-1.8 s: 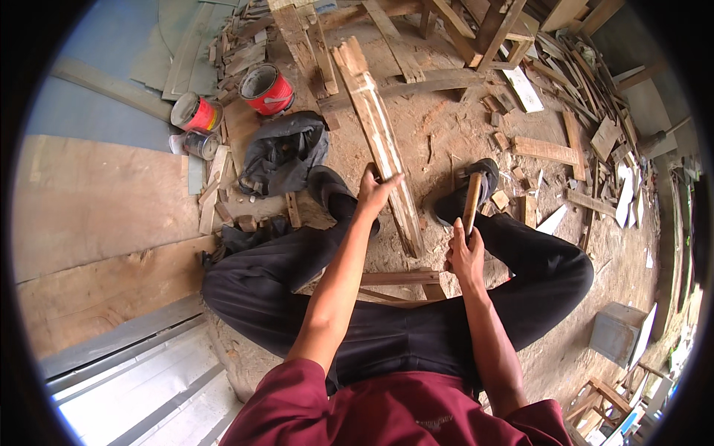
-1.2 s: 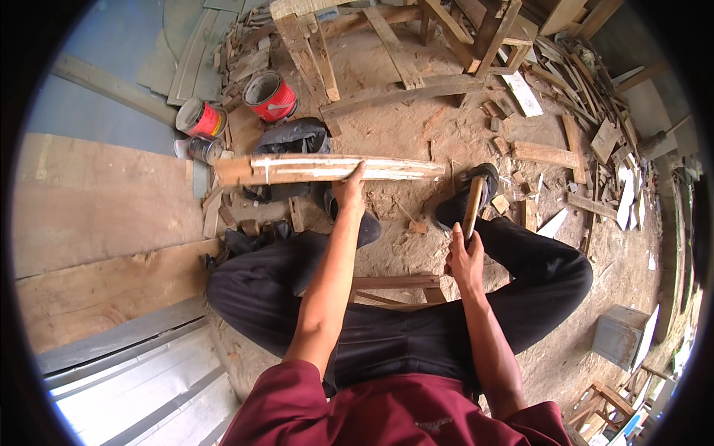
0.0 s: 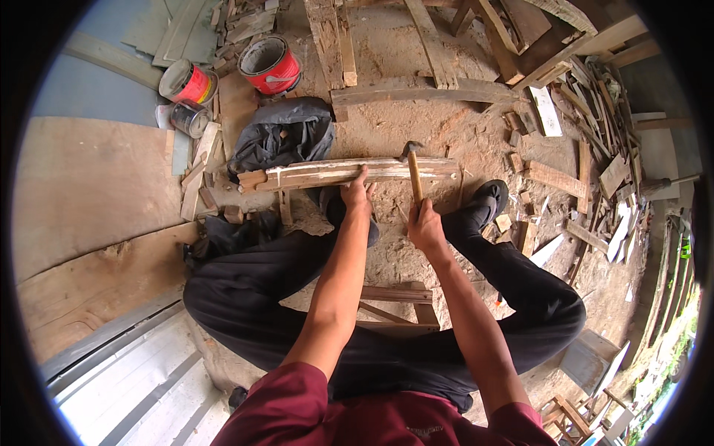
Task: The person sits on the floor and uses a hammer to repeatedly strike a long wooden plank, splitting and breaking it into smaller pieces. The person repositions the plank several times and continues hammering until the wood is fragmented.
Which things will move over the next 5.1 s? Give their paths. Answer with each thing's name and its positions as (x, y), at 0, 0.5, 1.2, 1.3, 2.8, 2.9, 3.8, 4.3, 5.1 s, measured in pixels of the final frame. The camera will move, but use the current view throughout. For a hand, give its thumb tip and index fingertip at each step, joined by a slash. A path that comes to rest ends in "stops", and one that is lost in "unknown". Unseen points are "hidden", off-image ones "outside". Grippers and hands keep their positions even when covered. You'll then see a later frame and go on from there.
long wooden plank with white streaks: (349, 173) (349, 173) (340, 163) (342, 165) (320, 228) (320, 228) (265, 192) (293, 160) (298, 179)
claw hammer with wooden handle: (415, 177) (415, 174) (501, 203) (504, 204) (526, 191) (525, 190) (484, 187) (461, 202) (439, 179)
left hand: (368, 168)/(348, 169) (367, 168)/(351, 167) (326, 178)/(326, 148) (323, 181)/(322, 149) (226, 199)/(271, 206) (225, 199)/(273, 208) (247, 163)/(305, 165) (203, 208)/(242, 141) (240, 167)/(285, 152)
right hand: (414, 203)/(421, 204) (417, 204)/(424, 204) (509, 209)/(479, 210) (511, 209)/(479, 208) (517, 222)/(502, 203) (518, 222)/(501, 202) (474, 201)/(467, 197) (442, 216)/(443, 220) (424, 221)/(438, 214)

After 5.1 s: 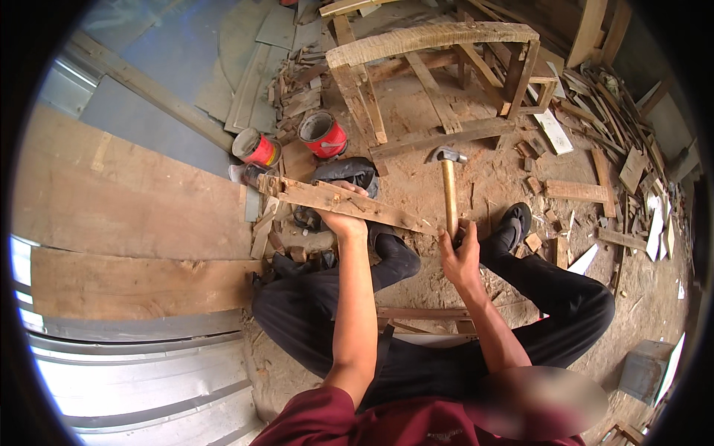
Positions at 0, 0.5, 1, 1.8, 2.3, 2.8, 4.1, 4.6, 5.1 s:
long wooden plank with white streaks: (348, 204) (384, 203) (395, 209) (432, 206) (417, 208) (407, 211) (380, 224) (367, 208) (379, 200)
claw hammer with wooden handle: (450, 195) (440, 188) (468, 205) (490, 190) (474, 188) (518, 174) (507, 213) (488, 221) (491, 237)
left hand: (307, 195)/(338, 186) (360, 193)/(387, 187) (380, 207)/(390, 192) (420, 217)/(433, 208) (401, 214)/(422, 201) (378, 200)/(399, 186) (335, 177)/(361, 183) (352, 185)/(380, 203) (343, 181)/(385, 192)
right hand: (443, 229)/(455, 224) (414, 230)/(429, 202) (429, 228)/(434, 220) (460, 209)/(461, 215) (443, 219)/(457, 215) (496, 192)/(497, 196) (527, 200)/(493, 204) (474, 223)/(473, 220) (472, 228)/(473, 234)

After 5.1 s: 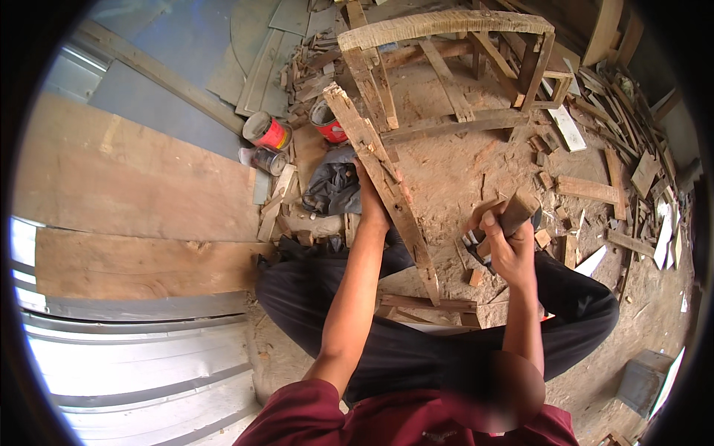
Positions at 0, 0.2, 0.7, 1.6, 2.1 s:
long wooden plank with white streaks: (386, 184) (392, 182) (366, 209) (417, 181) (432, 177)
claw hammer with wooden handle: (499, 225) (484, 211) (454, 242) (465, 179) (478, 171)
left hand: (350, 164)/(393, 176) (362, 160)/(405, 167) (363, 173)/(380, 219) (387, 152)/(430, 154) (402, 151)/(442, 153)
right hand: (480, 215)/(480, 222) (470, 191)/(469, 210) (438, 219)/(445, 247) (444, 144)/(451, 168) (474, 124)/(477, 160)

